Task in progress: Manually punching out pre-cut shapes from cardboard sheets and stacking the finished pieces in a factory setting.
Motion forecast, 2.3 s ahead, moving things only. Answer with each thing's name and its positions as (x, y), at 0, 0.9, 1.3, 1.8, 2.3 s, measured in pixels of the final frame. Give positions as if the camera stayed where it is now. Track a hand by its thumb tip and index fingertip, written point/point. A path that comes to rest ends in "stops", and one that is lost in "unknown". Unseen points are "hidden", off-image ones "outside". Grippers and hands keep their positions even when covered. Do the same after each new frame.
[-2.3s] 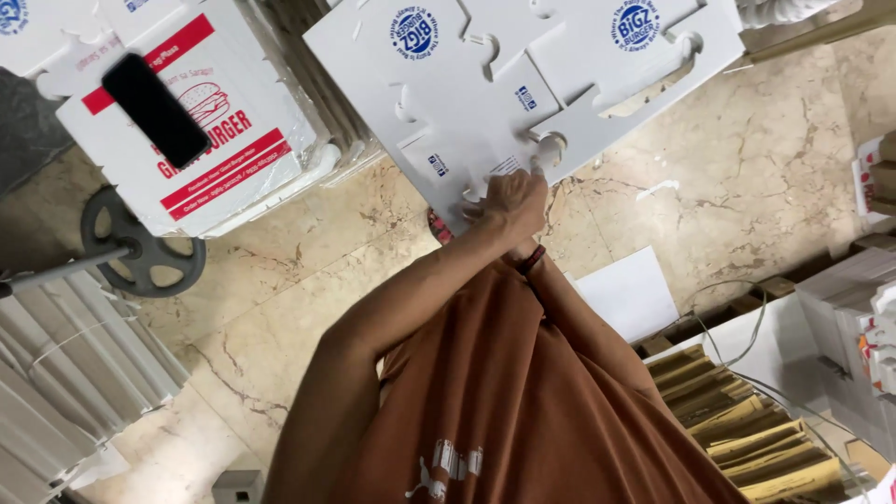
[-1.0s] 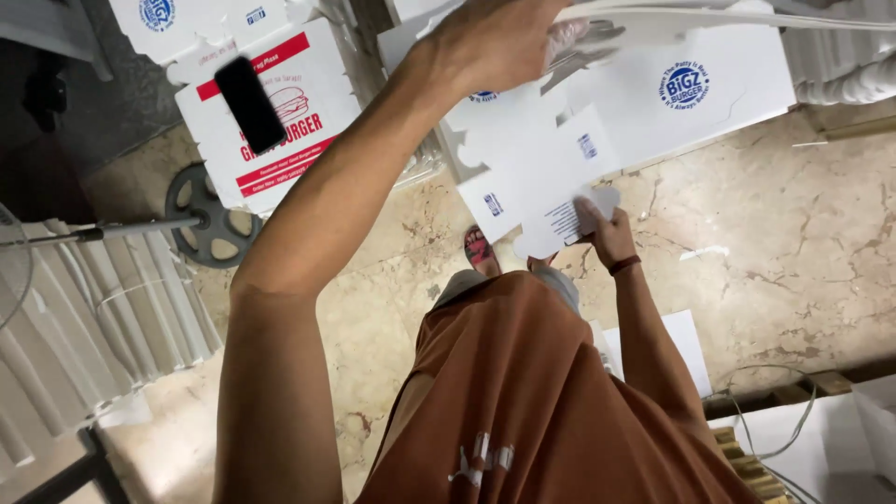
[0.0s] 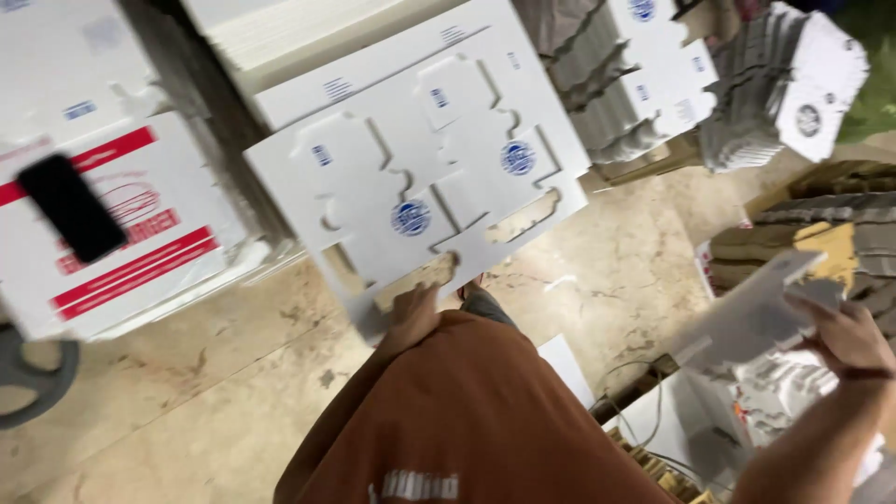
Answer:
white die-cut cardboard sheet bundle with blue logos: (417, 182) (418, 185) (449, 158) (420, 182) (418, 174)
white cut-out burger box blank: (749, 315) (639, 69) (658, 65) (673, 52) (673, 52)
left hand: (437, 311)/(437, 291) (421, 318)/(428, 283) (408, 284)/(393, 271) (329, 234)/(292, 236) (326, 228)/(293, 238)
right hand: (785, 296)/(784, 299) (692, 121)/(696, 105) (654, 109)/(649, 117) (515, 122)/(535, 105) (513, 123)/(539, 102)

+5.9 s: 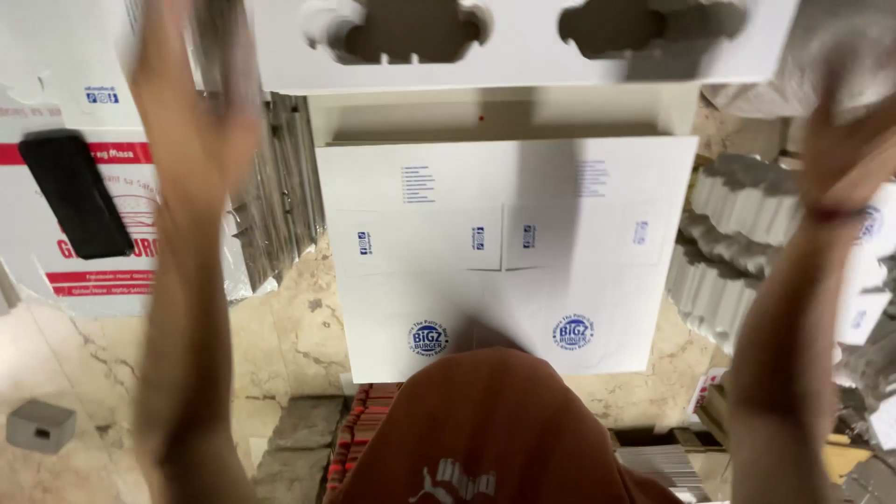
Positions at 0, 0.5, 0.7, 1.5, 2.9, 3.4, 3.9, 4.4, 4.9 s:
white die-cut cardboard sheet bundle with blue logos: (504, 255) (492, 252) (493, 265) (497, 287) (458, 316) (462, 320) (466, 339) (461, 331) (468, 329)
left hand: (260, 122)/(228, 70) (364, 364)/(343, 339) (369, 362)/(348, 340) (358, 370)/(342, 341) (338, 398)/(313, 379) (543, 363)/(553, 319) (515, 372)/(553, 326) (518, 373)/(554, 330) (588, 330)/(570, 273)
right hand: (789, 119)/(832, 126) (630, 322)/(636, 325) (628, 327)/(634, 326) (643, 358)/(653, 332) (611, 381)/(593, 370) (567, 415)/(557, 416) (517, 427)/(505, 423) (505, 432)/(491, 402) (597, 391)/(582, 370)

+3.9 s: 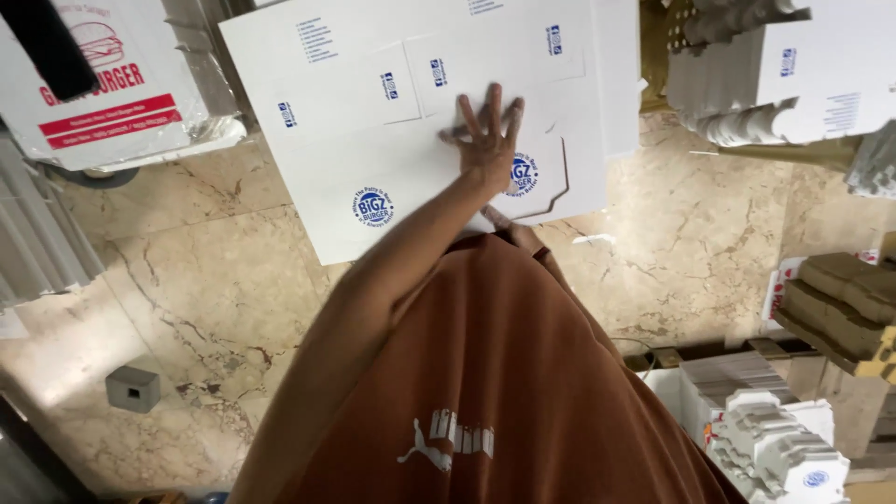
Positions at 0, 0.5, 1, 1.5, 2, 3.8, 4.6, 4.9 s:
white die-cut cardboard sheet bundle with blue logos: (420, 112) (413, 107) (425, 109) (432, 99) (427, 92) (415, 108) (410, 109) (416, 102)
left hand: (493, 170)/(523, 100) (495, 167)/(523, 101) (569, 108)/(530, 30) (564, 109)/(534, 25) (533, 104)/(531, 38) (462, 136)/(495, 67) (462, 127)/(506, 59) (465, 130)/(507, 59)
right hand: (495, 210)/(490, 224) (484, 221)/(475, 211) (580, 154)/(571, 158) (586, 145)/(590, 149) (590, 146)/(589, 160) (470, 207)/(464, 198) (471, 197)/(462, 193) (460, 199)/(453, 200)

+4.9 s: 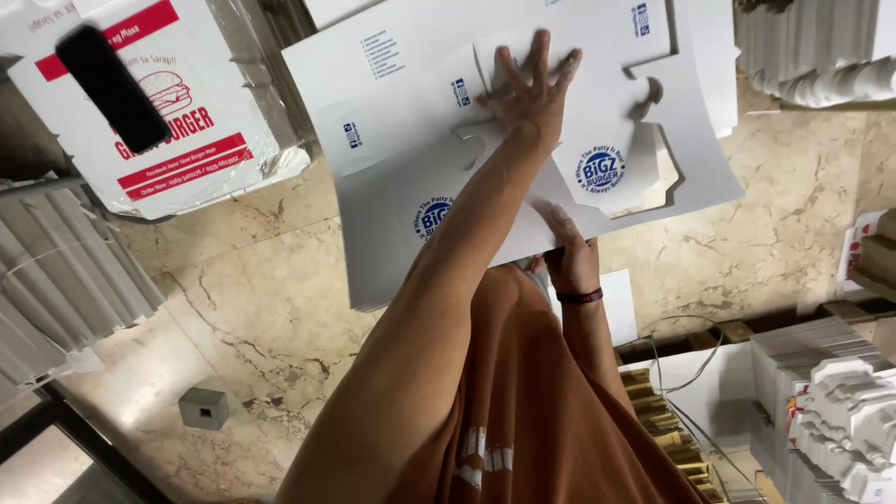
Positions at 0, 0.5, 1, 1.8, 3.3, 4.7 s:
white die-cut cardboard sheet bundle with blue logos: (497, 123) (491, 126) (503, 149) (500, 156) (511, 128) (508, 127)
left hand: (534, 139)/(577, 59) (541, 117)/(572, 57) (488, 226)/(437, 165) (428, 212)/(444, 159) (408, 222)/(425, 219) (388, 219)/(398, 226)
right hand: (549, 216)/(537, 217) (536, 232)/(533, 235) (460, 272)/(462, 295) (407, 282)/(396, 272) (408, 203)/(434, 219) (406, 199)/(423, 209)

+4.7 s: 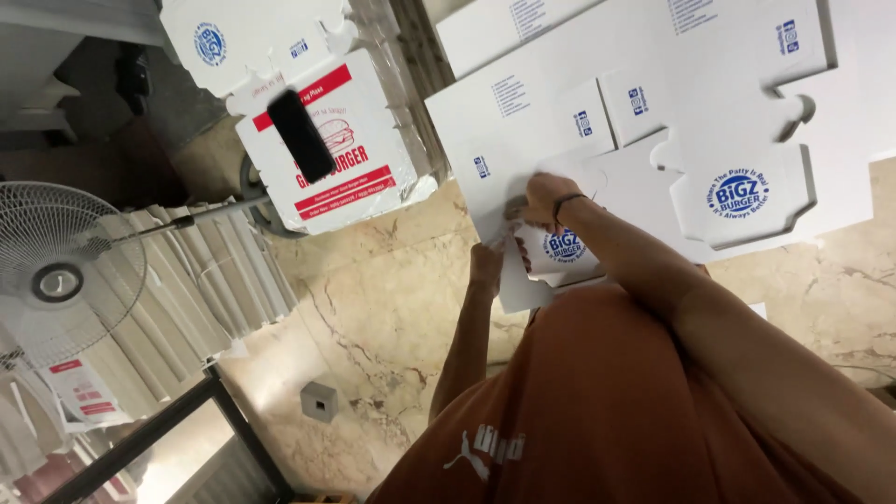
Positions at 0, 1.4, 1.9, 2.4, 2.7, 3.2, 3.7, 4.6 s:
white die-cut cardboard sheet bundle with blue logos: (630, 147) (628, 147) (619, 163) (612, 150) (618, 141) (625, 134) (620, 140) (625, 147)
left hand: (504, 235)/(512, 242) (509, 266)/(519, 251) (522, 277)/(535, 260) (583, 204)/(540, 164) (583, 182)/(532, 136) (583, 183)/(531, 137) (571, 180)/(532, 140) (617, 93)/(653, 30)
right hand: (523, 217)/(540, 227) (552, 173)/(559, 178) (653, 203)/(684, 221) (632, 198)/(651, 203) (612, 203)/(643, 207) (629, 215)/(644, 227) (634, 197)/(652, 218) (649, 208)/(647, 210)

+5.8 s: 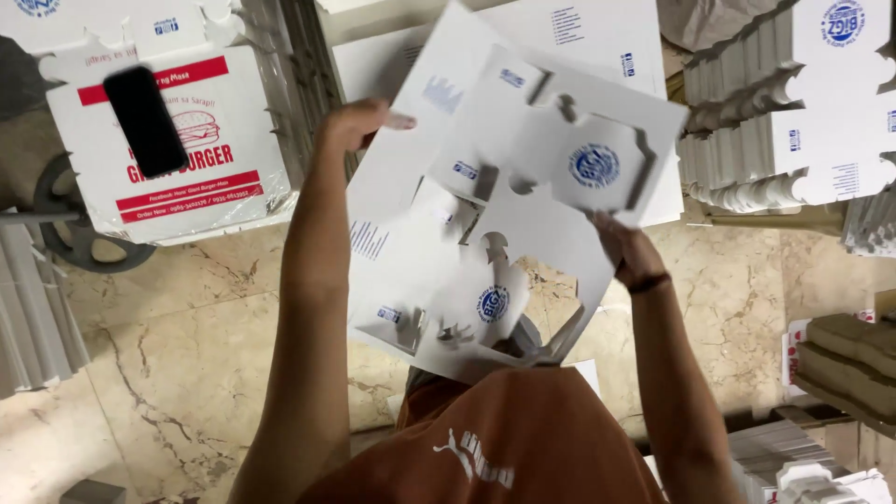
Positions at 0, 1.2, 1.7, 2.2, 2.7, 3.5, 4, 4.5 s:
white die-cut cardboard sheet bundle with blue logos: (497, 196) (513, 238) (523, 171) (505, 183) (501, 168) (507, 146) (511, 146) (509, 154)
left hand: (420, 125)/(409, 121) (422, 247)/(413, 213) (412, 272)/(409, 253) (432, 302)/(430, 286) (402, 297)/(372, 276) (638, 184)/(600, 124) (622, 219)/(607, 155) (620, 228)/(610, 161)
right hand: (595, 216)/(579, 206) (602, 303)/(608, 276) (700, 151)/(687, 89) (679, 187)/(712, 180) (662, 217)/(665, 213) (652, 209)/(663, 225) (669, 210)/(644, 219) (655, 227)/(657, 256)

